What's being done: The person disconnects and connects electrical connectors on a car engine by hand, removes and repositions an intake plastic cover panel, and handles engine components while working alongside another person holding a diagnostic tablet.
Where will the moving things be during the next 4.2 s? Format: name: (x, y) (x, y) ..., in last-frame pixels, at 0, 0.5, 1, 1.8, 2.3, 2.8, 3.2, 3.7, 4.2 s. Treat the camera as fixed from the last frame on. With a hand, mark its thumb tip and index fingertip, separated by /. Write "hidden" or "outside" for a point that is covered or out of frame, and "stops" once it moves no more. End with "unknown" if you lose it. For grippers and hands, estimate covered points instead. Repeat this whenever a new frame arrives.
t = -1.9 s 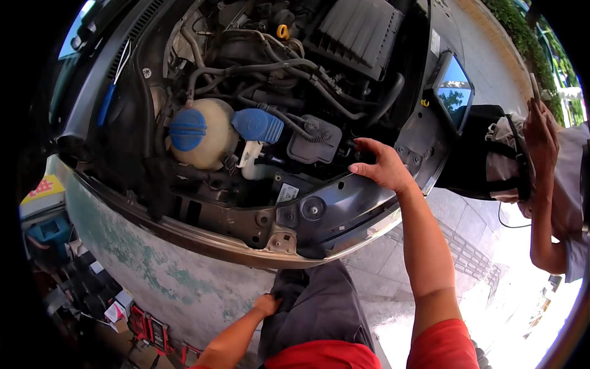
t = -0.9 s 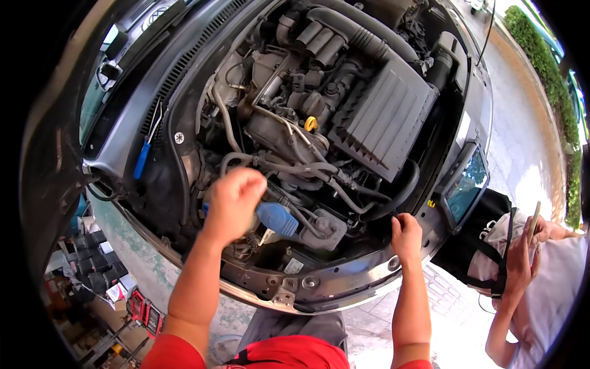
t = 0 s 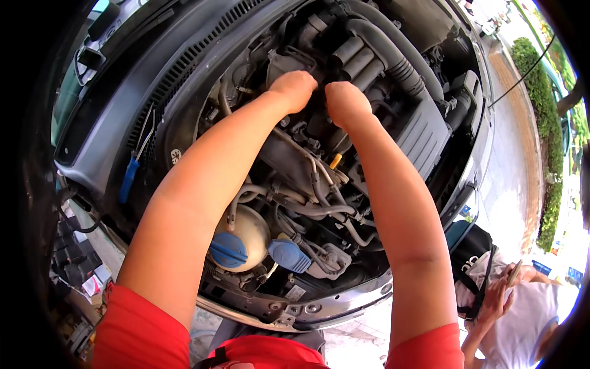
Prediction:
black electrical connector plug: (321, 92) (326, 94) hidden hidden hidden (329, 87) (307, 71) (299, 74) (299, 73)
left hand: (308, 94)/(311, 90) (313, 93)/(313, 95) (317, 94)/(317, 95) (317, 95)/(317, 97) (317, 94)/(315, 96) (313, 81)/(314, 81) (309, 82)/(309, 73) stops
right hand: (330, 103)/(332, 101) (330, 105)/(329, 103) (328, 105)/(326, 98) (327, 108)/(325, 97) (328, 107)/(326, 96) (355, 79)/(360, 71) (347, 191)/(354, 176) (322, 252)/(327, 238) (324, 252)/(328, 238)

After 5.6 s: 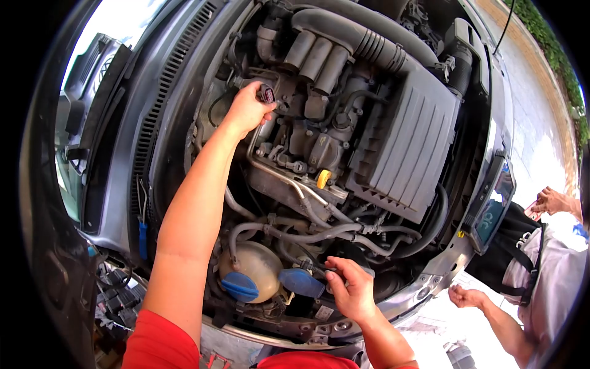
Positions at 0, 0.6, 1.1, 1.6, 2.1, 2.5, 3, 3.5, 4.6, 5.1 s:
black electrical connector plug: (265, 93) (262, 97) (271, 98) (278, 96) (278, 94) (280, 92) (296, 101) (301, 108) (299, 109) (298, 122)
left hand: (276, 105)/(272, 94) (275, 108)/(270, 96) (275, 107)/(273, 93) (268, 102)/(270, 94) (282, 111)/(274, 83) (288, 108)/(280, 83) (292, 119)/(295, 89) (293, 121)/(301, 96) (291, 115)/(299, 108) (317, 266)/(333, 256)

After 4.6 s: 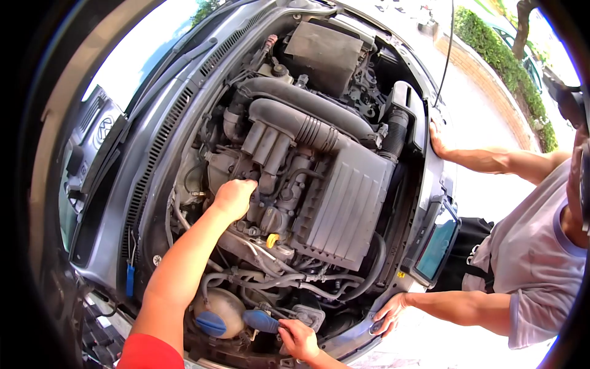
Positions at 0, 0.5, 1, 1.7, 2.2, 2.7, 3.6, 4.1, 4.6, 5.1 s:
left hand: (247, 191)/(253, 185) (260, 297)/(269, 290) outside outside outside/(359, 368) (392, 359)/(386, 358) (404, 342)/(398, 339) (394, 350)/(388, 349) (403, 350)/(398, 349) (411, 337)/(404, 337)
right hand: (280, 329)/(281, 321) (285, 331)/(287, 321) outside (462, 364)/(460, 360) outside (474, 324)/(471, 323) (464, 300)/(461, 299) (452, 292)/(446, 289) (446, 171)/(444, 173) (427, 150)/(433, 152)

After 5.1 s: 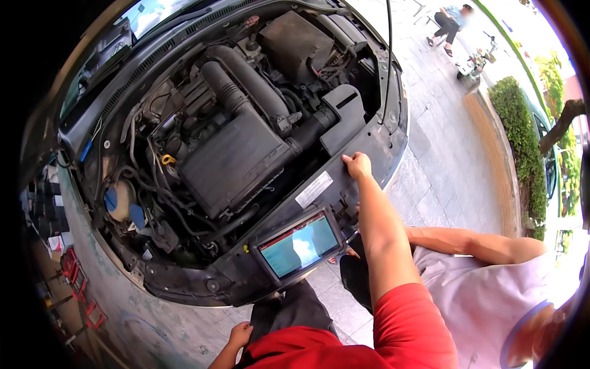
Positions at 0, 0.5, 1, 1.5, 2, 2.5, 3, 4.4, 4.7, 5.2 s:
left hand: (252, 327)/(249, 323) (276, 320)/(276, 316) (311, 307)/(309, 304) (339, 284)/(336, 284) (363, 232)/(358, 233) (361, 153)/(347, 137) (355, 151)/(345, 145) (346, 147)/(343, 149) stops
right hand: (341, 156)/(351, 163) (342, 157)/(351, 163) (344, 156)/(352, 162) (344, 156)/(352, 162) (350, 154)/(352, 159) (385, 111)/(391, 111) (384, 108)/(390, 110) (371, 71)/(365, 64) stops

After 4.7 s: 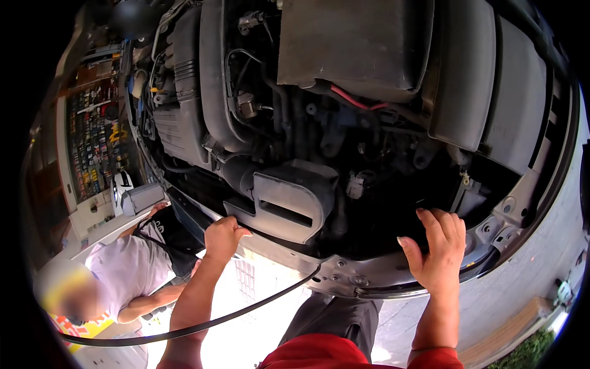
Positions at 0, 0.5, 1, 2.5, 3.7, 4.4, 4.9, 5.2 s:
right hand: (403, 238)/(423, 211) (396, 242)/(417, 208) (397, 242)/(418, 208) (376, 346)/(265, 279) (242, 346)/(210, 316) (267, 366)/(203, 322) (280, 271)/(282, 269) (308, 279)/(301, 261)

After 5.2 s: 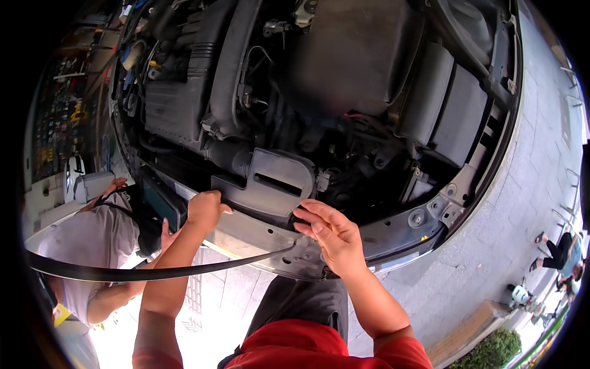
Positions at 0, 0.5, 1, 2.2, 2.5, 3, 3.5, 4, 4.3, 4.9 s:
left hand: (230, 210)/(216, 205) (230, 210)/(216, 204) (230, 210)/(216, 203) (225, 212)/(219, 203) (221, 211)/(219, 207) (223, 211)/(220, 204) (224, 212)/(220, 206) (224, 212)/(224, 201) (226, 268)/(222, 262) (235, 322)/(238, 324)
right hand: (312, 227)/(306, 212) (297, 245)/(291, 239) (319, 256)/(325, 250) (337, 253)/(357, 259) (338, 253)/(357, 256) (337, 251)/(357, 255) (336, 251)/(357, 255) (338, 249)/(358, 251) (338, 251)/(358, 248) (303, 300)/(317, 299)

